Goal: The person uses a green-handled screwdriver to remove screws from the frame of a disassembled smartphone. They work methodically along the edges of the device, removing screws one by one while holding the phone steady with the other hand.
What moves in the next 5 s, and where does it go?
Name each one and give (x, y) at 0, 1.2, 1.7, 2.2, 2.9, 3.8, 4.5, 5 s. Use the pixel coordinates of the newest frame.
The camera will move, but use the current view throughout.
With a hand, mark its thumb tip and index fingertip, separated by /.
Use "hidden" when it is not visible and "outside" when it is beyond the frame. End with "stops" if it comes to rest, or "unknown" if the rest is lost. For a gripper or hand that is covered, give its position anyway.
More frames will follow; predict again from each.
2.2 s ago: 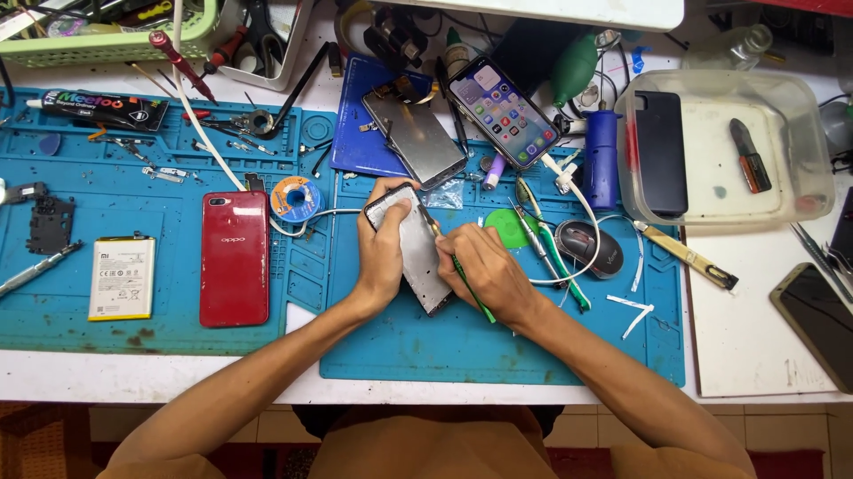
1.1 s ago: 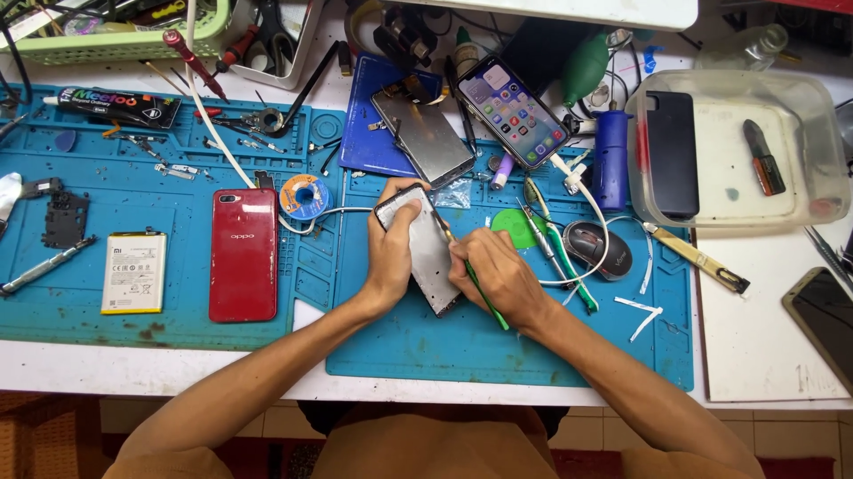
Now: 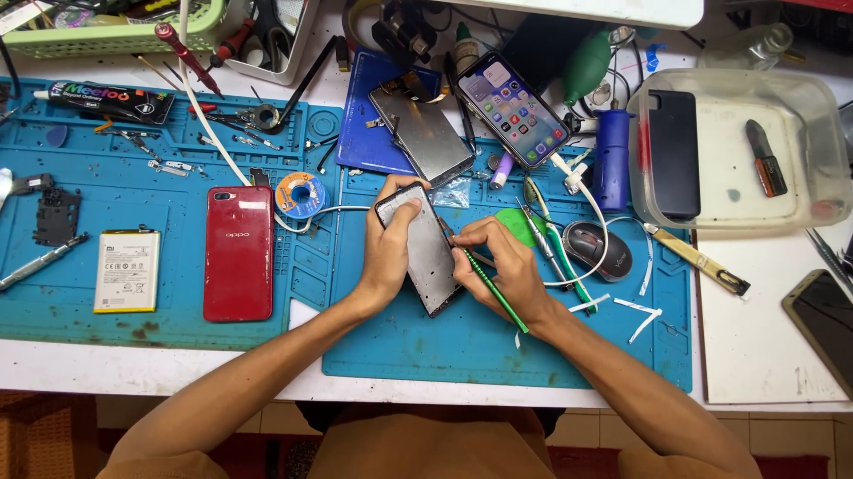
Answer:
left hand: (423, 207)/(438, 190) (422, 210)/(436, 194) (431, 212)/(445, 196) (427, 213)/(443, 197) (427, 208)/(443, 193) (434, 216)/(449, 202) (428, 219)/(443, 208) (431, 214)/(446, 200)

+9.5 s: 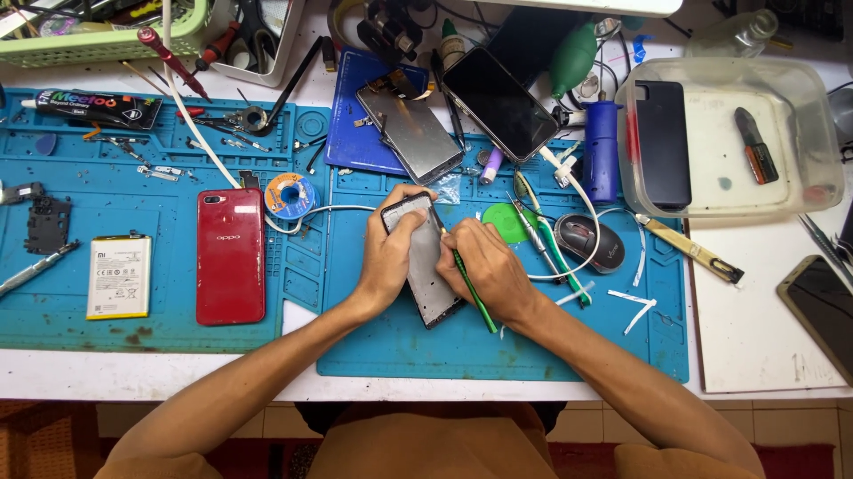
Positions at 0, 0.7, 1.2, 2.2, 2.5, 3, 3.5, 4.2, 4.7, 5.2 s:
green-handled screwdriver: (465, 275) (461, 264) (469, 277) (467, 275) (462, 264) (470, 278) (487, 250) (488, 256) (497, 241) (485, 259)
left hand: (424, 214)/(440, 200) (424, 213)/(440, 200) (420, 212)/(436, 195) (419, 209)/(436, 195) (426, 213)/(443, 199) (419, 211)/(435, 195) (437, 225)/(458, 208) (431, 218)/(468, 208) (411, 202)/(450, 191) (423, 212)/(462, 195)
right hand: (442, 240)/(448, 249) (438, 234)/(444, 238) (448, 241)/(450, 249) (438, 244)/(443, 246) (439, 233)/(443, 239) (448, 246)/(450, 250) (443, 220)/(452, 213) (462, 215)/(464, 220) (481, 200)/(464, 192) (454, 222)/(455, 224)

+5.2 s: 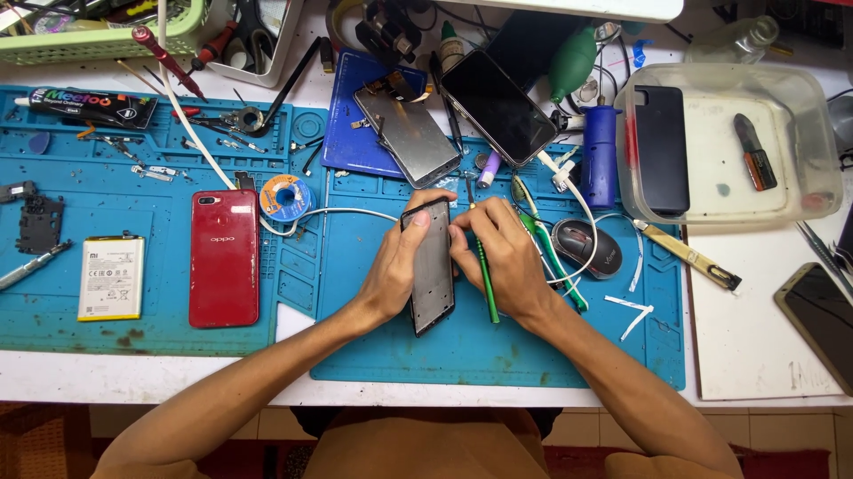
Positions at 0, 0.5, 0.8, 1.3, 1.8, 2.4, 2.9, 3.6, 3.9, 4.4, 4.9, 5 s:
disassembled smartphone frame: (428, 266) (430, 268) (426, 268) (419, 258) (413, 251) (419, 253) (408, 242) (406, 239) (405, 240) (407, 247) stops
green-handled screwdriver: (482, 263) (490, 264) (502, 252) (501, 254) (486, 262) (485, 266) (499, 271) (474, 280) (476, 280) (468, 275) (473, 288) (470, 281)
left hand: (420, 216)/(460, 199) (422, 219)/(466, 206) (409, 204)/(465, 201) (391, 197)/(446, 185) (396, 209)/(439, 185) (397, 204)/(438, 187) (403, 190)/(423, 174) (410, 206)/(421, 173) (418, 210)/(428, 176) (422, 217)/(433, 186) (417, 221)/(430, 188) (416, 220)/(427, 190)
right hand: (452, 226)/(453, 228) (457, 231)/(462, 237) (457, 226)/(458, 240) (465, 216)/(465, 240) (434, 244)/(440, 235) (458, 228)/(455, 237) (470, 226)/(463, 213) (443, 247)/(444, 241) (440, 246)/(442, 241) (437, 243)/(439, 243) (438, 252)/(446, 256) (435, 250)/(444, 254)

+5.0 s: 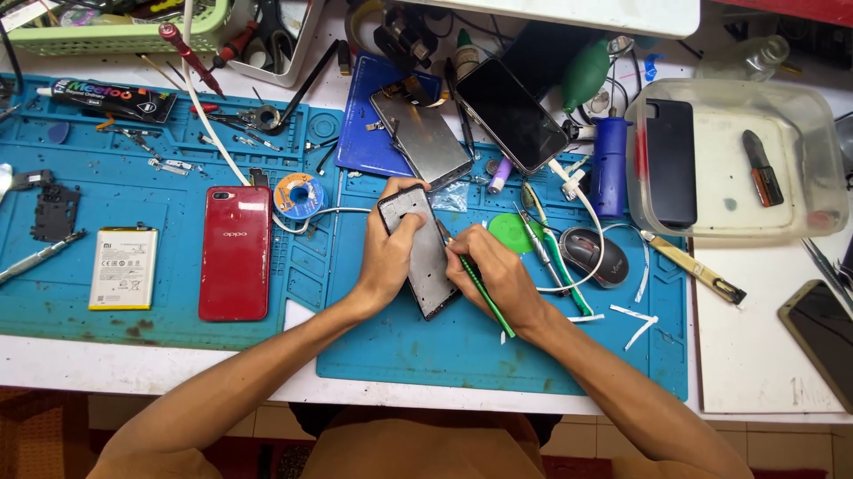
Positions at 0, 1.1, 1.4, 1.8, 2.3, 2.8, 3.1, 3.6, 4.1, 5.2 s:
disassembled smartphone frame: (418, 251) (408, 244) (410, 245) (411, 246) (424, 258) (432, 266) stops
left hand: (428, 223)/(441, 193) (412, 211)/(420, 179) (414, 212)/(422, 180) (416, 214)/(423, 182) (430, 230)/(441, 198) (435, 231)/(449, 203) stops
right hand: (445, 253)/(453, 257) (438, 262)/(444, 258) (441, 250)/(445, 252) (442, 249)/(446, 250) (447, 247)/(452, 249) (449, 236)/(450, 239) (454, 242)/(454, 246) (449, 239)/(451, 243) (452, 248)/(453, 255) (448, 240)/(452, 249)

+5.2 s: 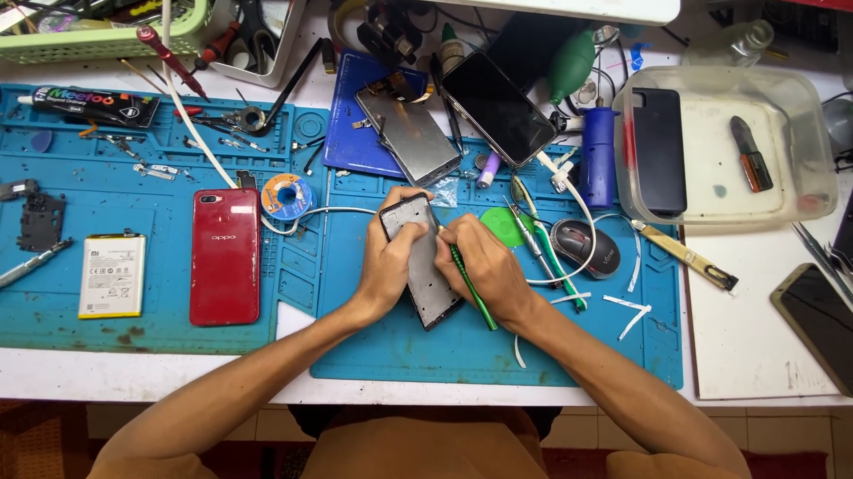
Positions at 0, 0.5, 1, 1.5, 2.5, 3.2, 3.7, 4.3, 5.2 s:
green-handled screwdriver: (464, 271) (469, 287) (465, 278) (467, 271) (476, 269) (473, 263) (487, 261) (482, 262) (478, 259)
left hand: (424, 229)/(436, 200) (422, 229)/(434, 203) (425, 229)/(438, 202) (425, 229)/(437, 202) (421, 222)/(435, 196) (426, 222)/(439, 202) (438, 232)/(458, 202) (431, 222)/(447, 195) (440, 225)/(458, 206)
right hand: (438, 235)/(442, 243) (441, 247)/(449, 255) (438, 240)/(446, 248) (438, 234)/(442, 240) (448, 231)/(448, 227) (445, 227)/(444, 229) (453, 224)/(456, 225) (449, 225)/(454, 227) (446, 226)/(447, 227)

